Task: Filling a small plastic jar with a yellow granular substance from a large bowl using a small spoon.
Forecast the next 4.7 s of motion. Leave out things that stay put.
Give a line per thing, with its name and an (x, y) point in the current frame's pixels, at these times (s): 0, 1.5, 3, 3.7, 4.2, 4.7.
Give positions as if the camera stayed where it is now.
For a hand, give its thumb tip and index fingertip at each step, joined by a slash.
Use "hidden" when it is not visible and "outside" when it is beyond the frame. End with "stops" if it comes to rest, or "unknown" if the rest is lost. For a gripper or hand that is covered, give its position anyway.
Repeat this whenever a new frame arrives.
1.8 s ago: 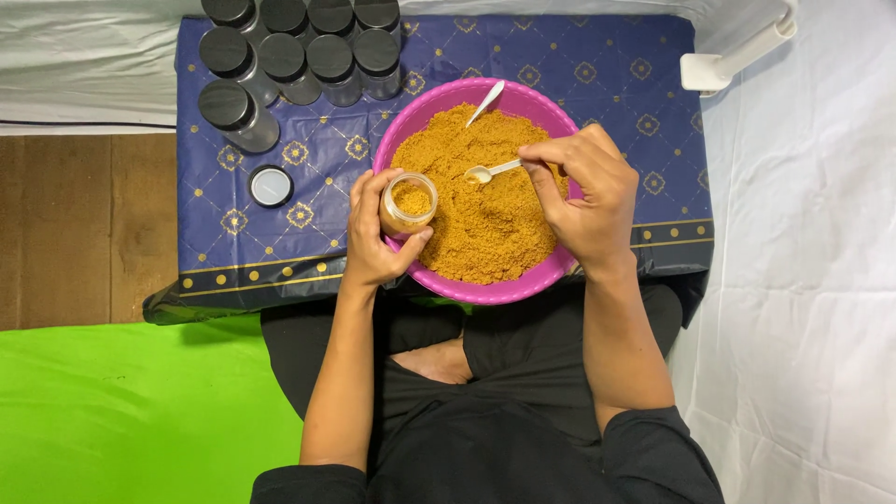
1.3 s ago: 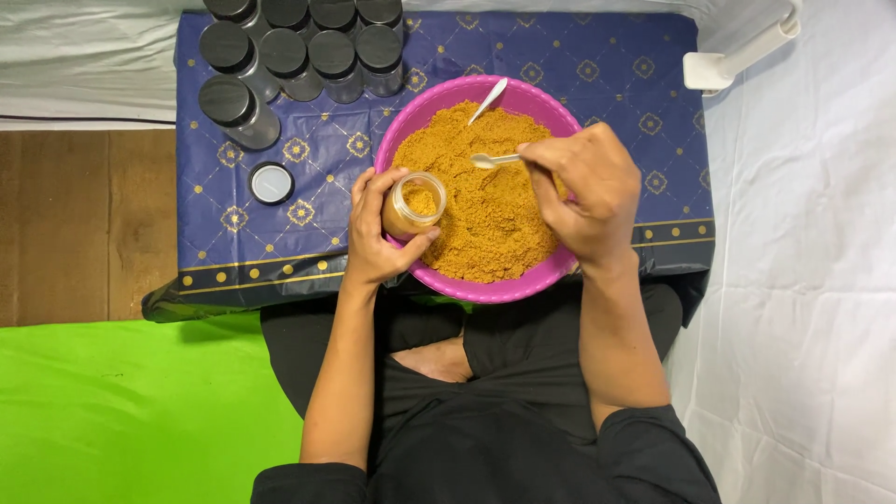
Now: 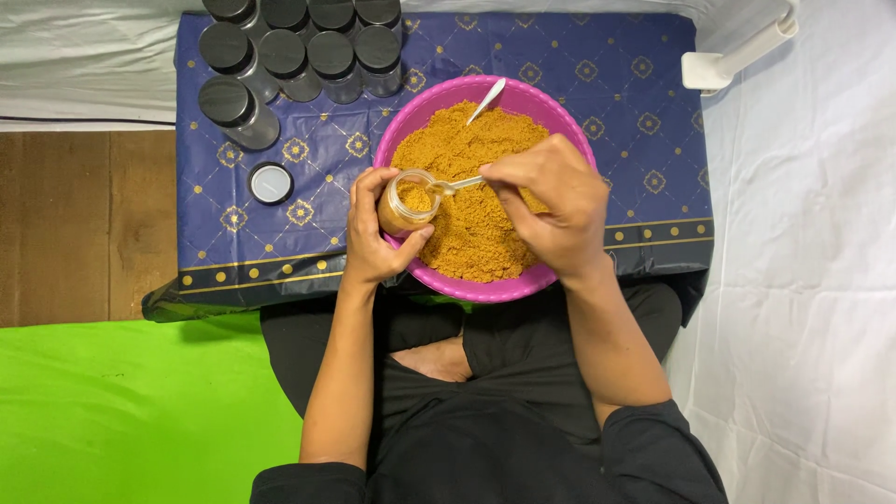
small open clear plastic jar with yellow granules: (410, 202) (410, 203) (407, 199) (408, 203) (395, 203) (344, 216)
small white plastic measuring spoon: (459, 185) (493, 165) (519, 169) (448, 181) (577, 176) (580, 171)
left hand: (433, 232)/(397, 175) (436, 234)/(396, 172) (434, 230)/(394, 171) (434, 232)/(396, 174) (427, 227)/(382, 177) (378, 230)/(329, 197)
right hand: (491, 175)/(479, 178) (527, 142)/(517, 143) (551, 155)/(540, 154) (487, 186)/(472, 182) (595, 151)/(588, 143) (604, 154)/(597, 143)

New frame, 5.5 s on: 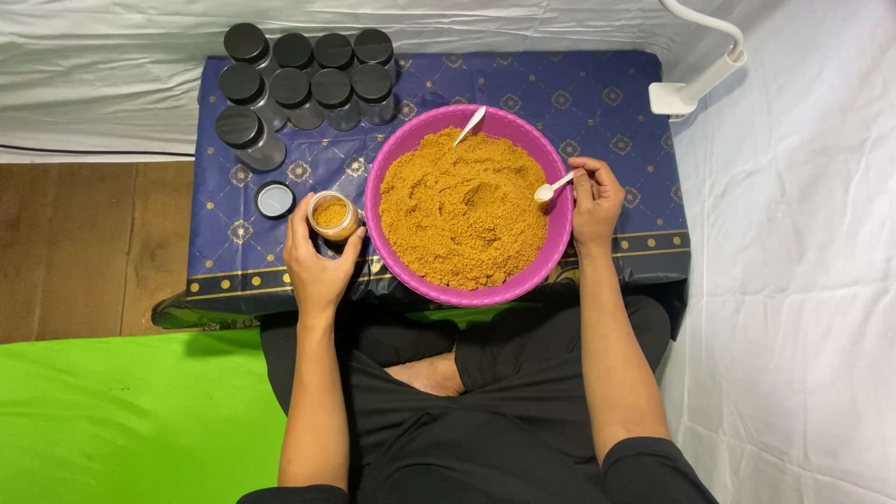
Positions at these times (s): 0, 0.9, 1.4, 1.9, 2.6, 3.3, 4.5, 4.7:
small open clear plastic jar with yellow granules: (333, 217) (331, 215) (331, 218) (315, 222) (320, 225) (334, 224) (339, 217) (341, 215)
left hand: (364, 231)/(313, 194) (356, 240)/(309, 193) (362, 235)/(311, 200) (351, 232)/(300, 207) (355, 234)/(300, 209) (365, 240)/(319, 205) (369, 234)/(323, 200) (372, 230)/(328, 202)

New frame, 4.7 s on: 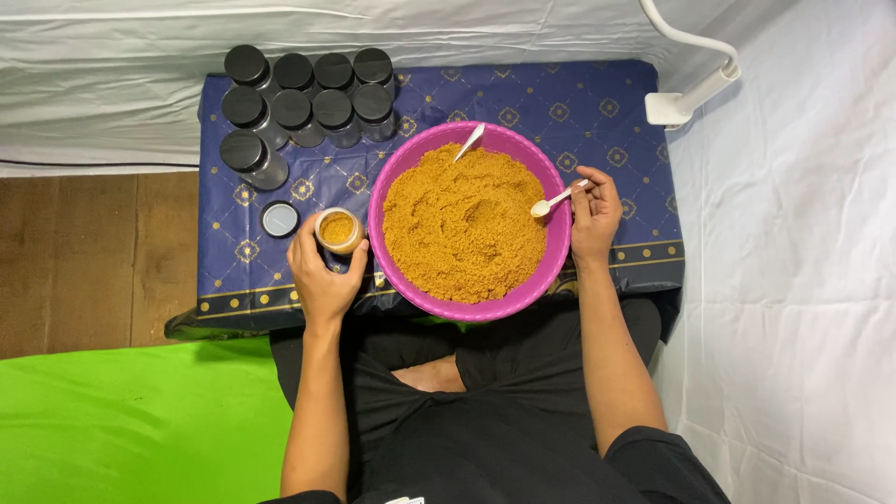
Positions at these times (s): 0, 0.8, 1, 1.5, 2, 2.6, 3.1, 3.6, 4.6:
small white plastic measuring spoon: (553, 202) (513, 173) (511, 182) stops
right hand: (574, 186)/(578, 169) (524, 167)/(518, 167) (517, 177)/(510, 178) stops

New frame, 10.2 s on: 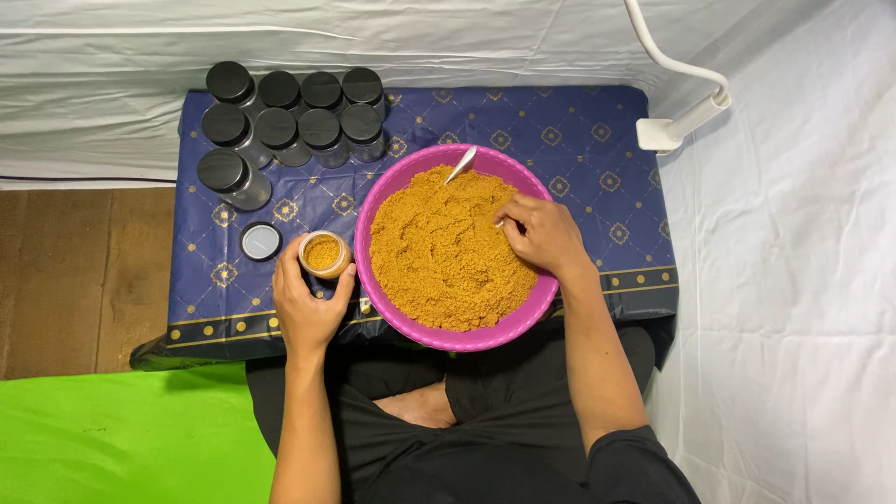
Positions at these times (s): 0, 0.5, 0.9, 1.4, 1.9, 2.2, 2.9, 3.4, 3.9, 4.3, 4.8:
small open clear plastic jar with yellow granules: (325, 255) (325, 256) (324, 255) (325, 257) (324, 258) (325, 263) (360, 248) (363, 248) stops
small white plastic measuring spoon: (500, 225) (503, 230) (502, 232) (499, 228) (499, 216) (498, 216) (495, 222) (503, 212) (429, 221) (383, 234) (420, 214)
left hand: (356, 269)/(310, 241) (356, 269)/(310, 242) (356, 270)/(310, 241) (355, 270)/(309, 242) (356, 270)/(310, 244) (355, 273)/(309, 246) (389, 263)/(345, 223) (394, 267)/(349, 226) stops
right hand: (510, 221)/(500, 221) (511, 224)/(503, 228) (511, 225)/(499, 230) (512, 224)/(498, 227) (519, 213)/(500, 212) (520, 211)/(502, 209) (515, 215)/(499, 215) (526, 206)/(506, 206) (464, 214)/(437, 212) (422, 236)/(400, 235) (455, 221)/(435, 216)

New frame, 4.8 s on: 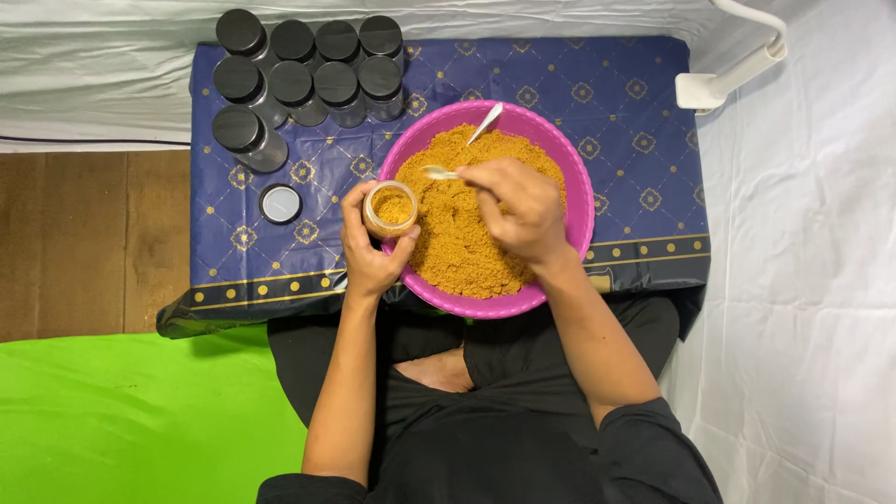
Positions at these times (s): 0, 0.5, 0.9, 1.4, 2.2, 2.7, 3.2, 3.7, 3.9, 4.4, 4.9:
small white plastic measuring spoon: (445, 175) (519, 170) (480, 173) (421, 193) (515, 165) (415, 213) (526, 148) (518, 169) (484, 179) (476, 170) (514, 173)
right hand: (481, 183)/(461, 177) (543, 166)/(527, 165) (512, 166)/(492, 163) (465, 194)/(441, 190) (544, 160)/(525, 160) (459, 209)/(432, 209) (556, 152)/(537, 148) (546, 165)/(528, 162) (519, 174)/(500, 169) (512, 174)/(491, 170) (541, 165)/(526, 167)

